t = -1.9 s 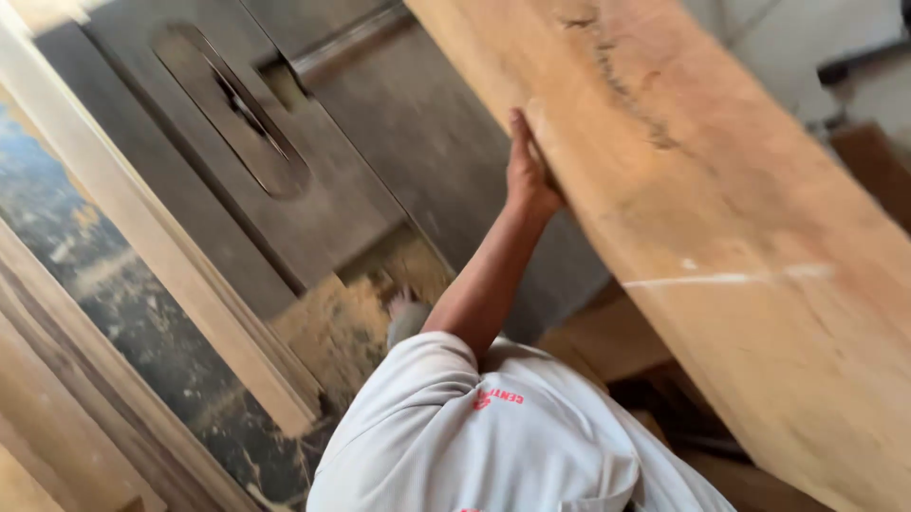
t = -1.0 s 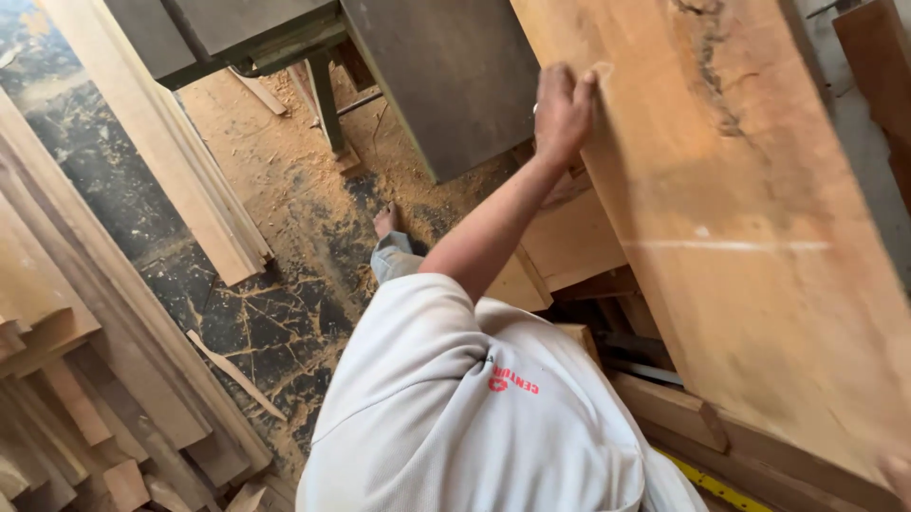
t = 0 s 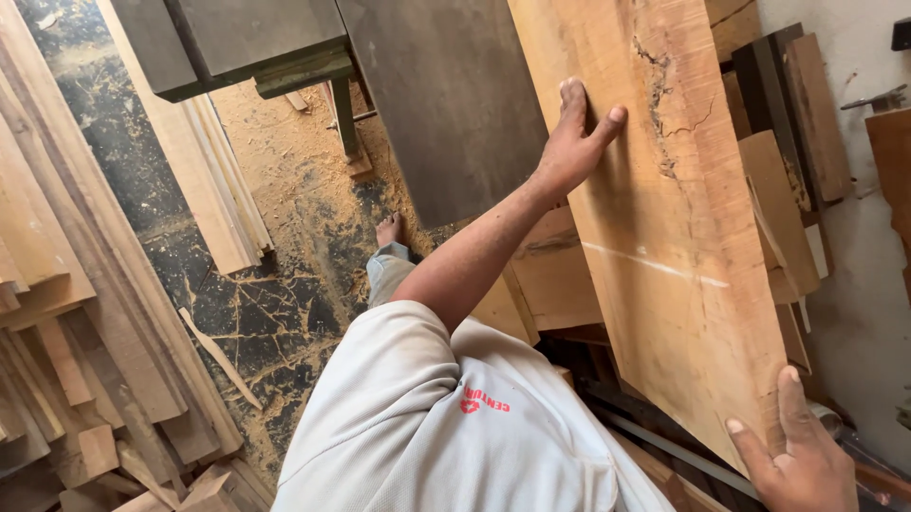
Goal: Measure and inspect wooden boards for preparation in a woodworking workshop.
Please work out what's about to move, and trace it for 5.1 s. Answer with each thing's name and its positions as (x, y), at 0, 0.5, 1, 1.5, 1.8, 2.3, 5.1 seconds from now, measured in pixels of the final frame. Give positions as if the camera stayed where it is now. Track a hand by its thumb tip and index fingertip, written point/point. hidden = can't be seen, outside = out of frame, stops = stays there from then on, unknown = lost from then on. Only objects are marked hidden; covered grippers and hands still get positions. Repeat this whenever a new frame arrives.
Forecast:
wide cracked board with white chalk line: (655, 185) (642, 153) (622, 98) (604, 40) (586, 2) outside hidden
left hand: (620, 110)/(571, 81) (607, 62)/(559, 37) outside outside outside outside (500, 115)/(495, 65)
right hand: (736, 431)/(794, 368) (723, 381)/(782, 316) (700, 315)/(764, 252) (671, 232)/(733, 151) (651, 159)/(712, 67) (620, 25)/outside outside

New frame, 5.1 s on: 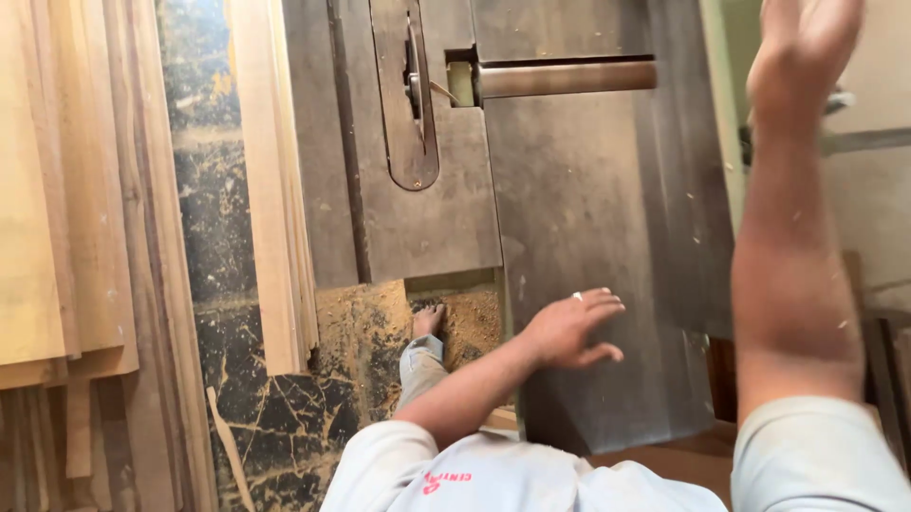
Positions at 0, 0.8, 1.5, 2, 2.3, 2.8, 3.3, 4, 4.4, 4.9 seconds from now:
short smooth wide wooden board: hidden hidden hidden hidden hidden hidden (363, 191) (451, 434) outside outside
left hand: (618, 359)/(620, 308) (368, 470)/(356, 466) (292, 391)/(283, 375) (291, 411)/(277, 401) (287, 384)/(280, 378) (239, 238)/(243, 239) (301, 229)/(306, 220) (360, 371)/(402, 371) (449, 508)/outside outside
right hand: (798, 1)/outside (521, 479)/(518, 431) (418, 471)/(429, 432) (378, 457)/(393, 413) (374, 457)/(389, 414) (394, 463)/(408, 426) (400, 377)/(415, 358) outside outside outside

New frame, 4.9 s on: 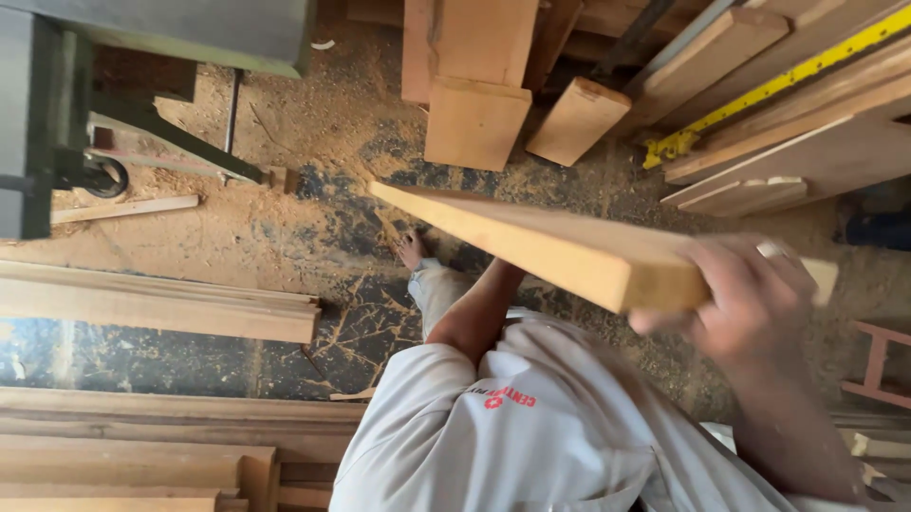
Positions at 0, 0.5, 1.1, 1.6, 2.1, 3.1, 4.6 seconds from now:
short smooth wide wooden board: (576, 242) (544, 132) (544, 26) (542, 81) stops
bark-edged plank with yellow paint mark: hidden hidden hidden hidden hidden (133, 371) (504, 123)
left hand: (482, 208)/(515, 203) (313, 307)/(339, 304) (390, 326)/(393, 328) (407, 332)/(405, 338) (328, 345)/(327, 346) (270, 385)/(253, 376) (377, 124)/(397, 92)
right hand: (633, 308)/(690, 245) (548, 123)/(592, 91) outside (435, 51)/(435, 2) (309, 67)/(297, 3) (286, 328)/(275, 286) (753, 248)/(802, 204)

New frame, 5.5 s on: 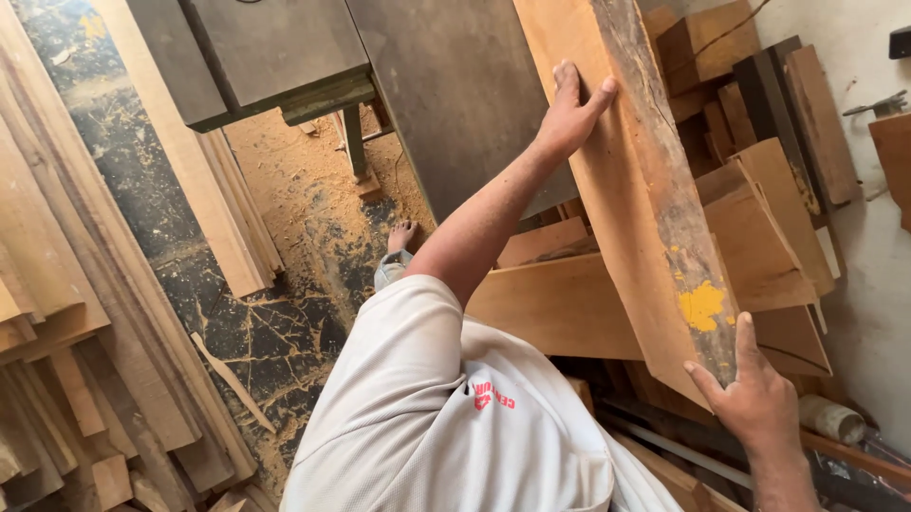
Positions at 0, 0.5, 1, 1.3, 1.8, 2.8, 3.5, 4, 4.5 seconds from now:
bark-edged plank with yellow paint mark: (633, 164) (609, 99) (588, 40) outside outside hidden hidden outside (644, 151)
left hand: (609, 80)/(562, 59) (582, 7)/outside outside outside outside (473, 125)/(469, 100) (471, 130)/(459, 110) (479, 60)/(470, 42) (541, 41)/(568, 62)
right hand: (687, 367)/(746, 311) (663, 298)/(717, 234) (635, 218)/(688, 145) (614, 150)/(665, 73) (581, 37)/outside unknown

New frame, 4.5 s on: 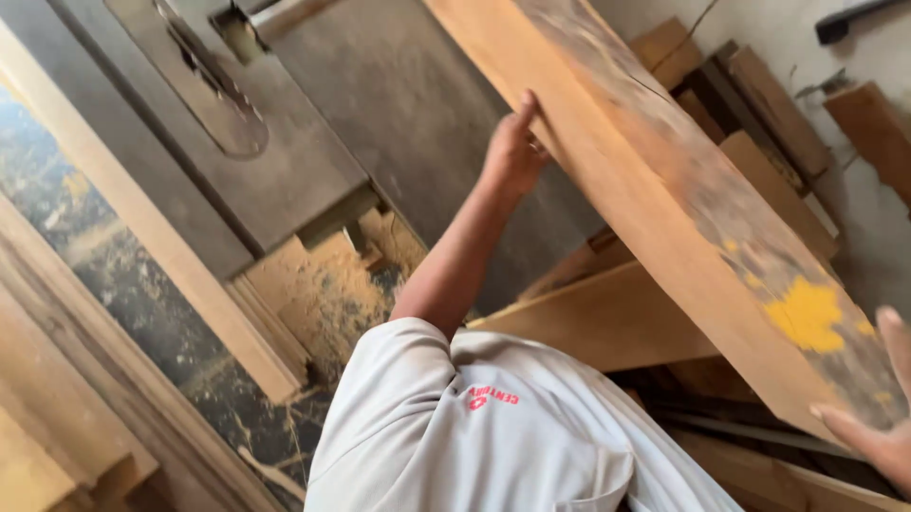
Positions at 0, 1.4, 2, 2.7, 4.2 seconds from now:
bark-edged plank with yellow paint mark: (648, 171) (663, 187) (660, 167) (643, 142) (551, 28)
left hand: (519, 89)/(545, 98) (673, 188)/(612, 158) (669, 150)/(590, 122) (645, 109)/(568, 86) outside
right hand: (804, 401)/(888, 318) (779, 393)/(824, 332) (770, 353)/(806, 280) (751, 321)/(785, 247) (616, 139)/(645, 51)

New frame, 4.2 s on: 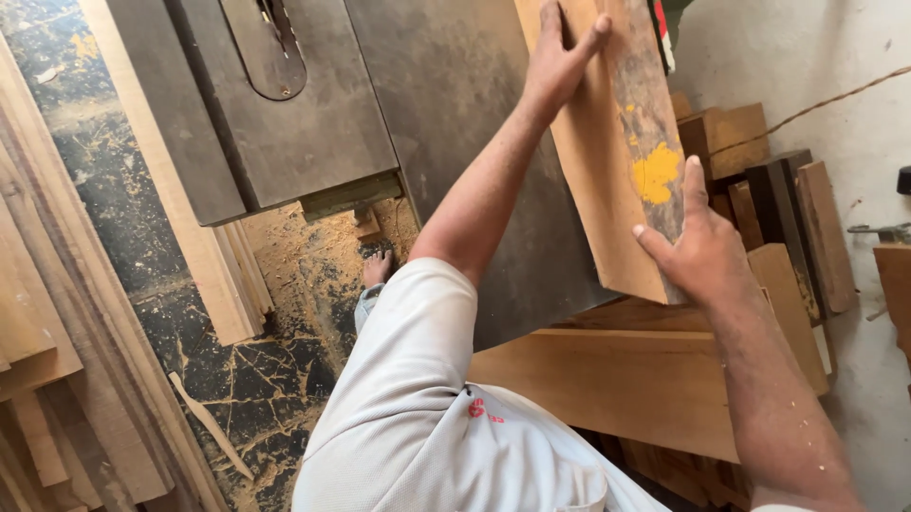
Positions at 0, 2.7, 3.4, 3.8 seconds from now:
bark-edged plank with yellow paint mark: (612, 92) outside (612, 222) (625, 361)
left hand: (605, 21)/outside (496, 197)/(499, 165) (541, 137)/(575, 136) (501, 309)/(540, 286)
right hand: (640, 231)/(699, 155) outside (692, 483)/(775, 390) outside/(757, 508)

